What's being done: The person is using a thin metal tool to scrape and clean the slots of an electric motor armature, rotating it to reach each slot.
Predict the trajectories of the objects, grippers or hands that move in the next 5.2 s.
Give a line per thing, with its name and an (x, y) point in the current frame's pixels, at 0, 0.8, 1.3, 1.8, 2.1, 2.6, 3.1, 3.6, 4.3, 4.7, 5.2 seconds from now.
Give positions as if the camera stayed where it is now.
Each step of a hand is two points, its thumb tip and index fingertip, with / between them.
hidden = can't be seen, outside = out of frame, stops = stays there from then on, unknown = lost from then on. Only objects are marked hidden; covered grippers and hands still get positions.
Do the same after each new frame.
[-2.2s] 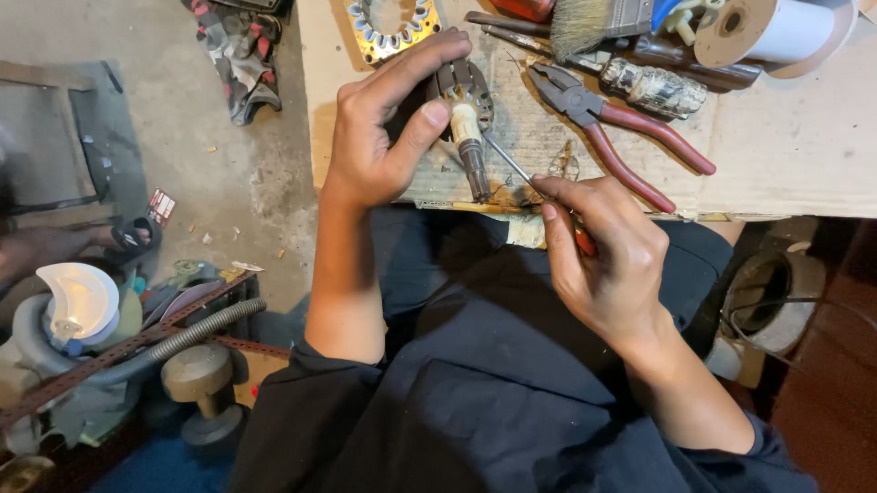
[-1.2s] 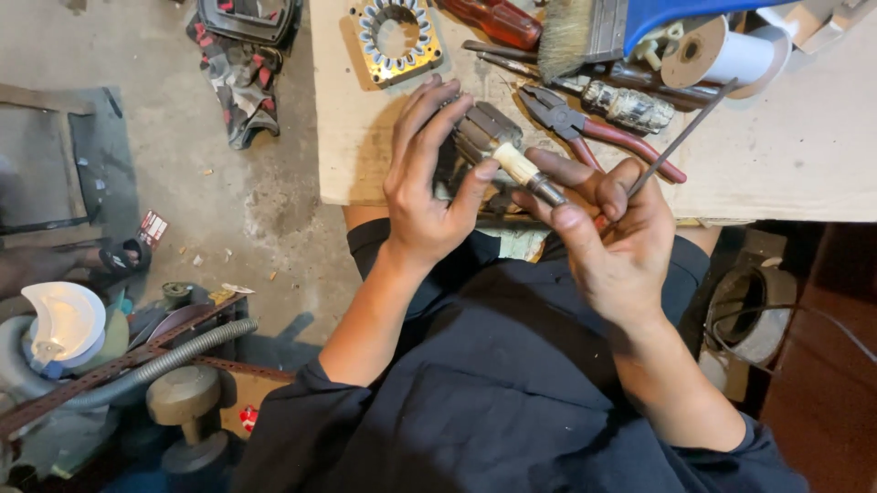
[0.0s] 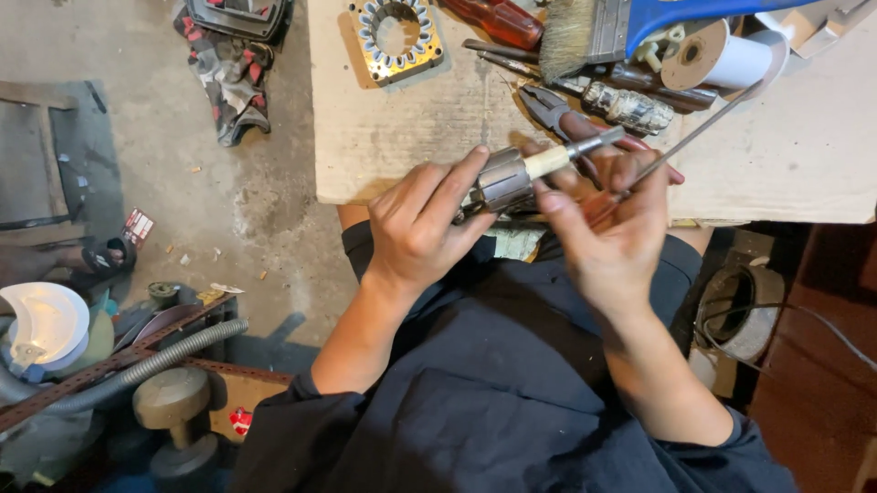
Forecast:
electric motor armature: (513, 175) (507, 175) (488, 134) (511, 121) (495, 155) (491, 169) (485, 162) (490, 170) (486, 169) (487, 167) (489, 160)
thin red-handled screwdriver: (655, 164) (627, 133) (549, 196) (555, 195) (581, 200) (564, 207) (582, 204) (561, 187) (527, 191) (534, 184) (565, 174)
left hand: (485, 186)/(479, 154) (482, 183)/(500, 153) (481, 165)/(462, 144) (504, 134)/(492, 76) (493, 179)/(476, 144) (481, 191)/(478, 148) (491, 186)/(480, 135) (496, 193)/(490, 138) (496, 189)/(490, 136) (498, 191)/(489, 132) (489, 189)/(481, 121)
right hand: (548, 201)/(607, 187) (534, 180)/(594, 168) (551, 205)/(538, 185) (571, 211)/(562, 193) (598, 214)/(589, 198) (581, 215)/(567, 201) (588, 207)/(577, 193) (594, 193)/(561, 179) (563, 200)/(537, 186) (564, 191)/(540, 179) (579, 177)/(574, 167)

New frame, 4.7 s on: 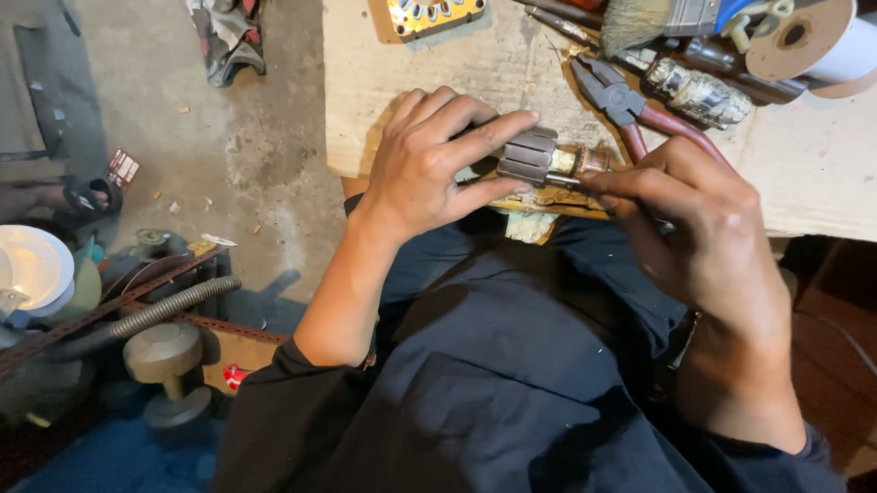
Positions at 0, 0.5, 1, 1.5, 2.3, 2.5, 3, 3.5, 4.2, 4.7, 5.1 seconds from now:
electric motor armature: (523, 155) (527, 148) (523, 157) (582, 222) (615, 243) (609, 233) (556, 202) (536, 158) (478, 60) (479, 64) (538, 126)
thin red-handled screwdriver: (578, 182) (616, 172) (604, 194) (642, 275) (654, 254) (655, 255) (647, 295) (640, 244) (663, 192) (661, 198) (634, 207)
left hand: (531, 183)/(532, 114) (522, 180)/(525, 102) (511, 175)/(506, 140) (578, 246)/(580, 232) (643, 282)/(658, 194) (616, 301)/(644, 181) (561, 260)/(561, 143) (549, 193)/(555, 107) (474, 82)/(478, 12) (478, 86)/(484, 22) (568, 173)/(557, 75)
right hand: (613, 194)/(587, 178) (630, 178)/(628, 166) (622, 213)/(612, 180) (636, 288)/(645, 261) (661, 270)/(652, 245) (654, 275)/(652, 247) (643, 309)/(642, 286) (638, 261)/(639, 233) (669, 202)/(674, 175) (665, 210)/(673, 185) (644, 228)/(643, 208)

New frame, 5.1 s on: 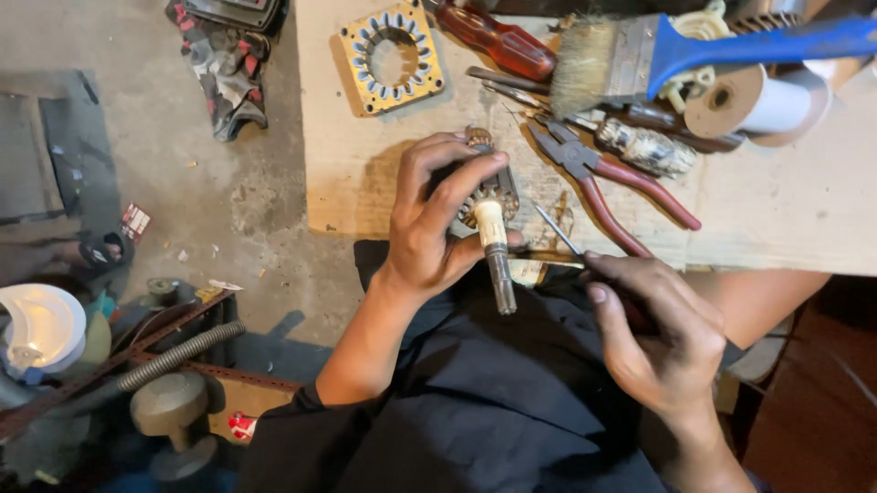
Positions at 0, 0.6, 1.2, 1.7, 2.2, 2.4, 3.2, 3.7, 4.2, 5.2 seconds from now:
electric motor armature: (486, 200) (480, 202) (490, 214) (528, 225) (544, 230) (541, 235) (532, 221) stops
thin red-handled screwdriver: (586, 263) (597, 283) (582, 284) (622, 283) (612, 285) (595, 268) (571, 255) (582, 259) (575, 254) (587, 253)
left hand: (518, 240)/(499, 156) (510, 243)/(488, 156) (504, 268)/(504, 164) (529, 248)/(541, 189) (561, 278)/(552, 194) (573, 288)/(554, 194) (552, 249)/(535, 187) (557, 269)/(545, 199) (552, 248)/(537, 191) (556, 252)/(545, 194)
right hand: (597, 283)/(595, 263) (569, 355)/(593, 273) (552, 272)/(561, 265) (627, 301)/(625, 265) (630, 304)/(617, 277) (613, 298)/(601, 263) (585, 307)/(574, 253) (602, 299)/(591, 259) (577, 299)/(578, 249) (597, 298)/(592, 255)

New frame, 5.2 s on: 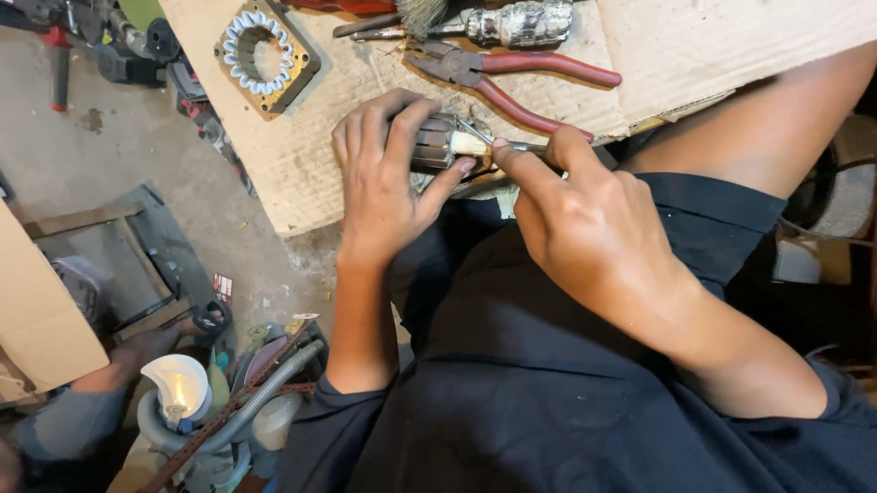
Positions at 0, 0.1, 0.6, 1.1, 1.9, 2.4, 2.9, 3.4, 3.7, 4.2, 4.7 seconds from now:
electric motor armature: (437, 141) (438, 140) (439, 136) (441, 137) (441, 136) (434, 147) (440, 150) (433, 163) (424, 163) (366, 169) (293, 168)
thin red-handled screwdriver: (493, 145) (494, 142) (486, 142) (479, 142) (480, 142) (517, 150) (523, 162) (507, 164) (510, 174) (514, 191) (487, 128)
left hand: (469, 158)/(433, 105) (469, 160)/(432, 104) (463, 157)/(429, 99) (466, 148)/(421, 105) (468, 149)/(424, 102) (442, 165)/(432, 124) (405, 103)/(437, 125) (410, 110)/(421, 137) (401, 114)/(413, 138) (256, 136)/(398, 139) (184, 180)/(333, 133)
right hand: (523, 187)/(499, 145) (526, 181)/(502, 139) (511, 183)/(490, 137) (514, 201)/(484, 142) (503, 203)/(484, 143) (546, 163)/(522, 145) (549, 169)/(524, 159) (535, 175)/(502, 158) (515, 220)/(479, 214) (520, 192)/(500, 179) (497, 232)/(449, 101)

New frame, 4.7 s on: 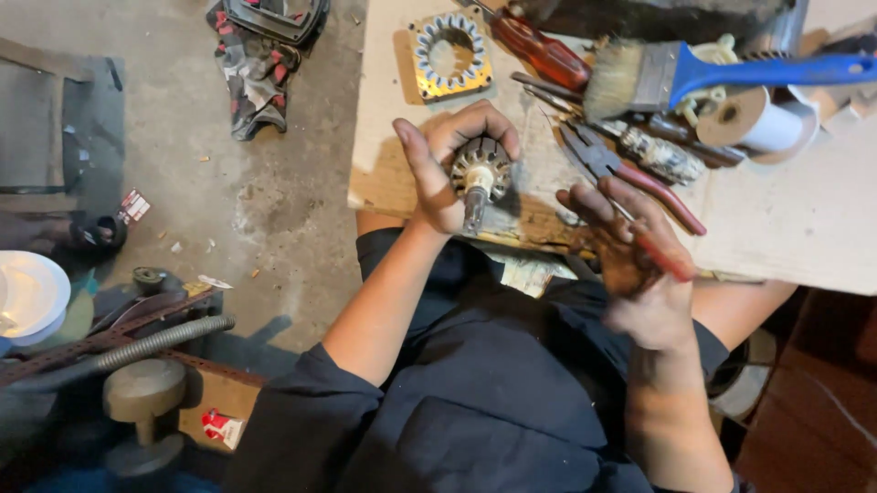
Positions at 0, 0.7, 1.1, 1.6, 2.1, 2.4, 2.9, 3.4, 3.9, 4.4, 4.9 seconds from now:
electric motor armature: (481, 171) (499, 163) (516, 171) (521, 174) (521, 174) (521, 179) (559, 193) (560, 198) (553, 193) (555, 201) (540, 205)
thin red-handled screwdriver: (633, 223) (601, 221) (623, 235) (626, 244) (629, 245) (641, 236) (648, 249) (645, 248) (625, 250) (616, 248) (620, 261)
left hand: (400, 130)/(513, 159) (447, 125)/(520, 154) (476, 127)/(531, 160) (486, 126)/(531, 164) (487, 128)/(532, 165) (489, 131)/(533, 167) (565, 149)/(551, 158) (566, 144)/(551, 170) (533, 127)/(554, 175) (561, 175)/(545, 171) (555, 234)/(540, 177)
right hand: (591, 305)/(610, 188) (579, 205)/(585, 185) (608, 215)/(606, 217) (602, 218)/(597, 219) (604, 218)/(601, 222) (602, 229)/(612, 216) (633, 253)/(639, 237) (658, 258)/(645, 249) (638, 273)/(629, 254) (629, 270)/(622, 252) (627, 272)/(628, 262)

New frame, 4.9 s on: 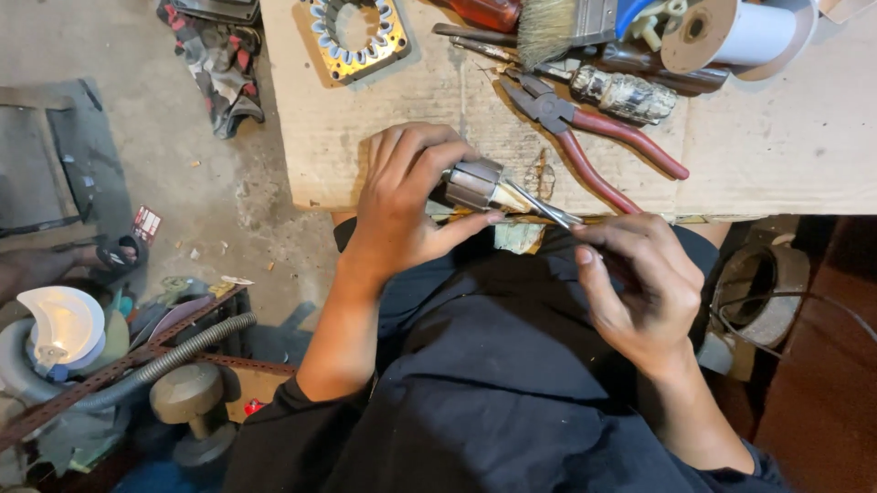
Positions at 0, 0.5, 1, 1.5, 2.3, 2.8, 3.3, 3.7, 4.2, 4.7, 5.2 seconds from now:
thin red-handled screwdriver: (575, 234) (562, 231) (559, 230) (552, 226) (547, 218) (544, 215) (542, 214) (540, 220) (566, 233) (554, 224) (554, 238)
left hand: (503, 212)/(472, 152) (502, 211)/(470, 154) (504, 211)/(469, 150) (503, 212)/(470, 149) (498, 208)/(471, 150) (498, 212)/(471, 152) (496, 213)/(469, 152) (509, 225)/(482, 165) (506, 219)/(484, 163) (509, 221)/(487, 162) (491, 226)/(482, 165)
right hand: (583, 247)/(585, 234) (576, 241)/(574, 227) (572, 243)/(571, 231) (562, 239)/(562, 225) (554, 223)/(556, 209) (554, 222)/(556, 208) (555, 225)/(554, 204) (548, 231)/(550, 209) (580, 251)/(579, 230) (566, 235)/(562, 221) (559, 243)/(557, 222)

